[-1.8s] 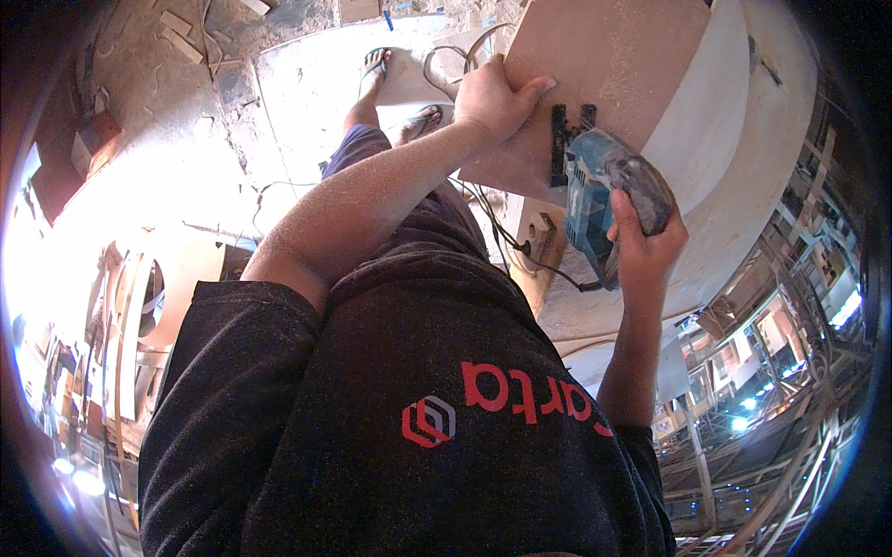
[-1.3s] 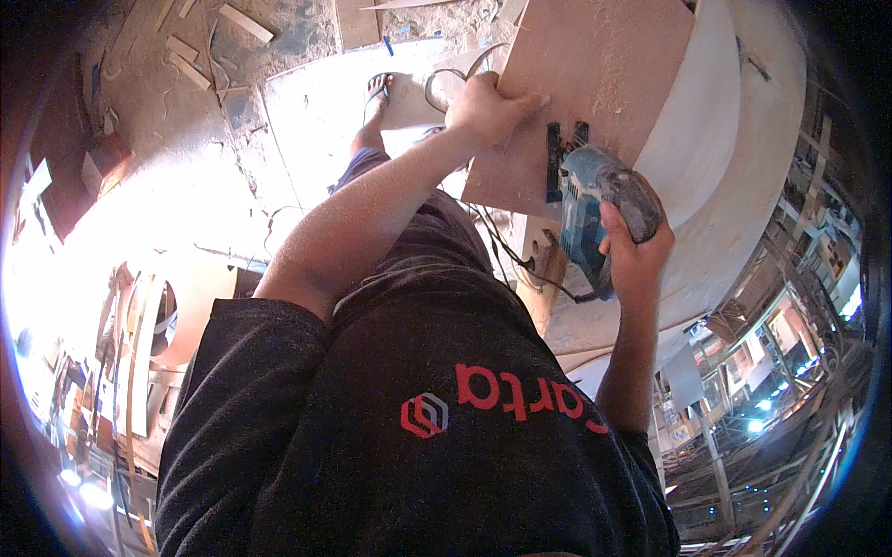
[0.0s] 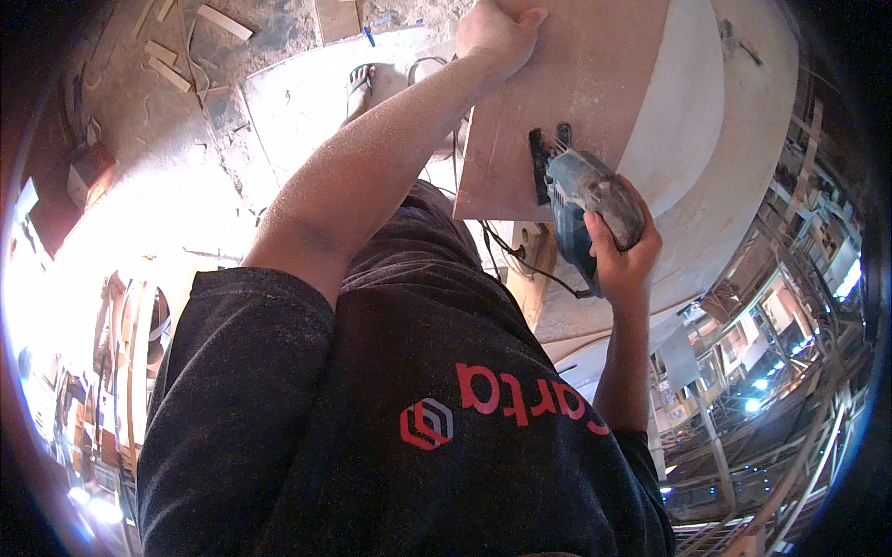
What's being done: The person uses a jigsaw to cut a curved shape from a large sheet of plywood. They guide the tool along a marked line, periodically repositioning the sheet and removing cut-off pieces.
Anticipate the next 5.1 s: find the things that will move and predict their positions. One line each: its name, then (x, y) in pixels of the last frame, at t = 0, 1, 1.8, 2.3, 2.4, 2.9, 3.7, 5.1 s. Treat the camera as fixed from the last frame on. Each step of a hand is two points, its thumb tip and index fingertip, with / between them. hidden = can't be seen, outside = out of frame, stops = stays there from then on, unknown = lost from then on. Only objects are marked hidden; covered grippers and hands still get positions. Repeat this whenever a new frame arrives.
teal and grey jigsaw: (585, 206) (586, 197) (590, 191) (590, 188) (591, 187) (592, 182) (594, 173) (573, 136)
reddish-brown plywood sheet: (571, 70) (572, 65) (574, 65) (573, 63) (574, 63) (575, 61) (575, 56) (542, 31)
left hand: (539, 11)/(503, 11) (539, 11)/(501, 7) (541, 12)/(502, 7) (542, 12)/(506, 10) (542, 12)/(506, 9) (543, 12)/(506, 12) (543, 11)/(511, 11) (506, 1)/outside
right hand: (590, 214)/(613, 185) (596, 200)/(616, 176) (597, 191)/(617, 169) (600, 184)/(620, 165) (600, 182)/(620, 164) (600, 176)/(622, 160) (604, 165)/(622, 157) (570, 137)/(595, 121)

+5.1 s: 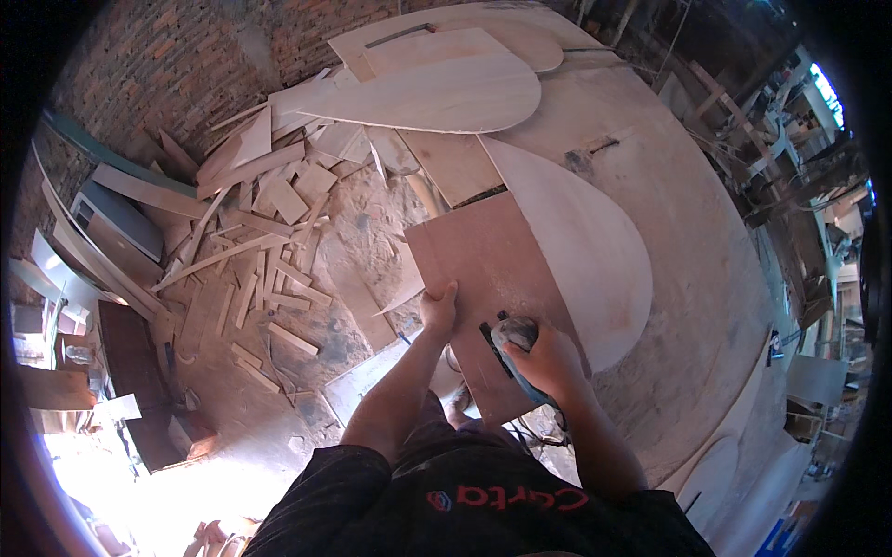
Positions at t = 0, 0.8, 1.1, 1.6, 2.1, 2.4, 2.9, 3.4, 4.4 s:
teal and grey jigsaw: (517, 343) (522, 344) (526, 352) (536, 355) (539, 355) (540, 355) (539, 353) (534, 349) (533, 341)
left hand: (457, 282)/(447, 285) (437, 257)/(435, 267) (449, 241)/(439, 249) (451, 230)/(445, 229) (447, 231)/(435, 236) stops
right hand: (510, 345)/(528, 323) (518, 354)/(538, 328) (526, 356)/(544, 331) (535, 352)/(548, 329) (542, 351)/(551, 328) (542, 352)/(552, 327) (540, 349)/(552, 327) (536, 343)/(545, 322) (532, 334)/(545, 314)

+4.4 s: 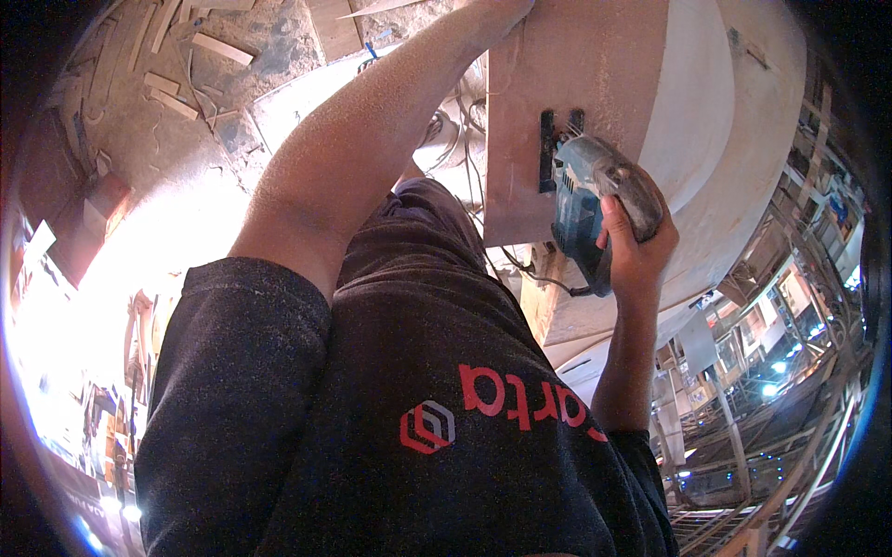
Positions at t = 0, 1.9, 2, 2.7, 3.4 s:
teal and grey jigsaw: (596, 196) (602, 181) (603, 182) (605, 167) (592, 157)
reddish-brown plywood sheet: (577, 58) (581, 57) (581, 58) (582, 52) (555, 62)
right hand: (605, 195)/(625, 172) (616, 176)/(634, 155) (617, 176)/(635, 155) (619, 162)/(638, 143) (588, 158)/(617, 136)

